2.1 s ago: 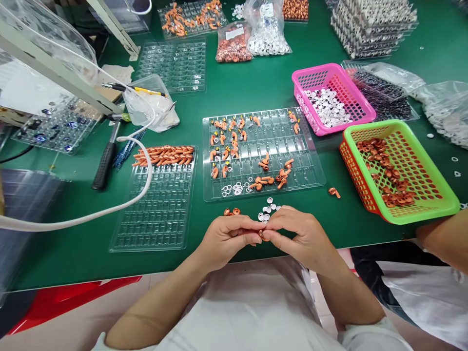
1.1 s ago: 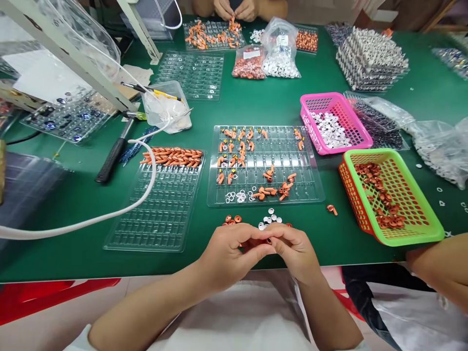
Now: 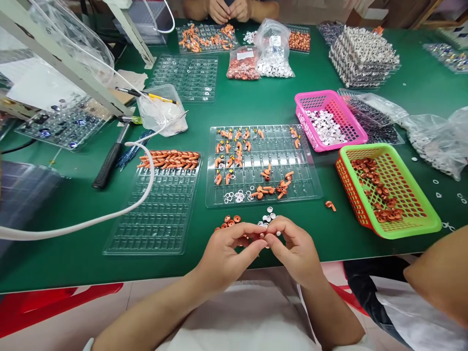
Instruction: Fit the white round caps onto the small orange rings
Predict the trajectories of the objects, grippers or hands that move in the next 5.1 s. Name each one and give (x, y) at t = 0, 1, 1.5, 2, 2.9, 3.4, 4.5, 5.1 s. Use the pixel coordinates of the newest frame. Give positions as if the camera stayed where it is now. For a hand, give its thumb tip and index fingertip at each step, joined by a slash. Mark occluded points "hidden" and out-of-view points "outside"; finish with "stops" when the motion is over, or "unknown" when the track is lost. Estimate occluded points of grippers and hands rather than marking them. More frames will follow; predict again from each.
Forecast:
small orange curved piece with round cap end: (263, 236) (265, 232) (263, 237) (265, 230) (264, 239) (262, 245) (266, 239) (269, 235)
left hand: (267, 241)/(270, 233) (264, 232)/(262, 230) (259, 235)/(258, 234) (264, 233)/(265, 228) (265, 242)/(270, 232) (262, 249)/(262, 241) (271, 245)/(274, 237) (273, 238)/(278, 233)
right hand: (268, 236)/(266, 240) (266, 237)/(263, 231) (264, 241)/(259, 235) (268, 233)/(265, 225) (267, 237)/(266, 239) (264, 245)/(262, 247) (271, 239)/(264, 238) (273, 233)/(265, 234)

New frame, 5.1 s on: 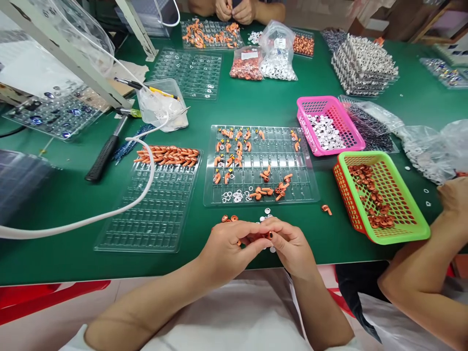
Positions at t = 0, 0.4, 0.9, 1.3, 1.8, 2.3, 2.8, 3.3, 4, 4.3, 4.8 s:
small orange curved piece with round cap end: (266, 236) (265, 239) (261, 239) (258, 245) (265, 237) (259, 242) (259, 237) (265, 232) stops
left hand: (270, 240)/(275, 234) (268, 244)/(274, 237) (255, 232)/(260, 233) (257, 234)/(260, 236) (263, 246)/(260, 222) (264, 250)/(261, 240) (257, 235)/(261, 232) (269, 235)/(270, 228) (269, 232)/(270, 225) stops
right hand: (270, 235)/(263, 235) (268, 238)/(262, 235) (269, 241)/(265, 233) (267, 250)/(265, 244) (273, 240)/(270, 232) (269, 240)/(260, 235) (267, 238)/(258, 235) (273, 236)/(266, 232) (276, 239)/(271, 236) (272, 240)/(270, 238) (273, 236)/(268, 234)

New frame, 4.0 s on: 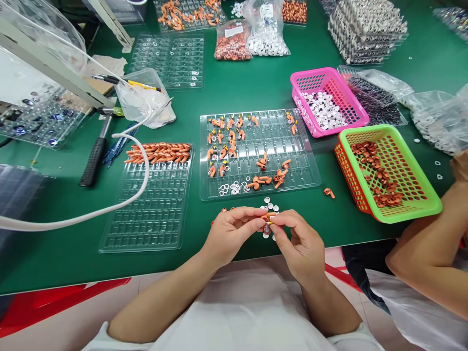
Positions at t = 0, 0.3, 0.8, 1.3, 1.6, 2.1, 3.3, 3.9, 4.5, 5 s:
small orange curved piece with round cap end: (266, 220) (264, 221) (265, 220) (264, 220) (265, 220) (264, 221) (261, 227) (259, 225) (260, 225) (256, 228)
left hand: (268, 221)/(269, 214) (267, 223)/(266, 215) (266, 223)/(269, 212) (264, 221)/(267, 214) (265, 220)/(269, 213) (263, 222)/(272, 213) (261, 225)/(265, 220) (260, 223)/(262, 219) (261, 219)/(260, 218) (258, 225)/(257, 221)
right hand: (275, 228)/(270, 225) (272, 229)/(269, 228) (273, 225)/(267, 224) (272, 225)/(266, 224) (272, 225)/(266, 223) (271, 224)/(264, 220) (267, 223)/(263, 225) (264, 220)/(260, 224) (267, 221)/(261, 217) (263, 222)/(259, 220)

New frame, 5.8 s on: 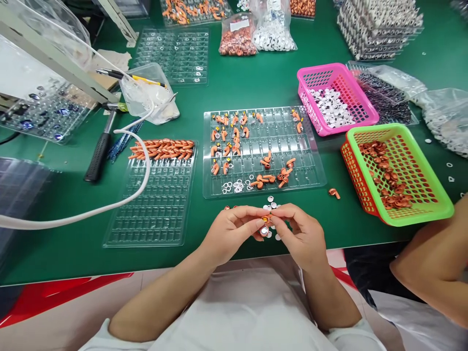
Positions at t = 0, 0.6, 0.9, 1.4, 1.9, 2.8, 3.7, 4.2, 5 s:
small orange curved piece with round cap end: (265, 225) (263, 226) (267, 226) (271, 231) (267, 240) (264, 254) (264, 231) (263, 222) (263, 228)
left hand: (268, 222)/(272, 216) (265, 225)/(269, 218) (267, 224)/(275, 217) (272, 230)/(274, 222) (266, 240)/(272, 234) (257, 250)/(268, 255) (261, 234)/(267, 229) (262, 224)/(267, 220) (260, 227)/(271, 223)
right hand: (275, 219)/(271, 216) (270, 224)/(267, 220) (273, 223)/(266, 218) (276, 230)/(268, 232) (270, 236)/(268, 245) (264, 250)/(269, 257) (269, 232)/(269, 239) (269, 224)/(264, 227) (271, 225)/(271, 233)

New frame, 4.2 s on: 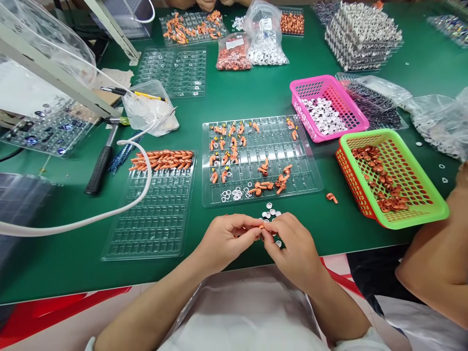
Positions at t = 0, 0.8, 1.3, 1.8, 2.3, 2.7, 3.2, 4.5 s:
small orange curved piece with round cap end: (262, 229) (263, 235) (254, 227) (228, 223) (255, 228) (259, 226) (262, 224) (265, 226)
left hand: (261, 231)/(266, 227) (260, 234)/(270, 229) (255, 229)/(256, 225) (226, 220)/(224, 217) (252, 224)/(253, 224) (256, 225)/(256, 221) (258, 227)/(261, 222) (262, 229)/(267, 222)
right hand: (268, 231)/(263, 234) (270, 232)/(270, 240) (282, 229)/(277, 225) (291, 226)/(286, 224) (269, 244)/(265, 235) (264, 242)/(266, 230) (269, 235)/(269, 228) (272, 236)/(266, 230)

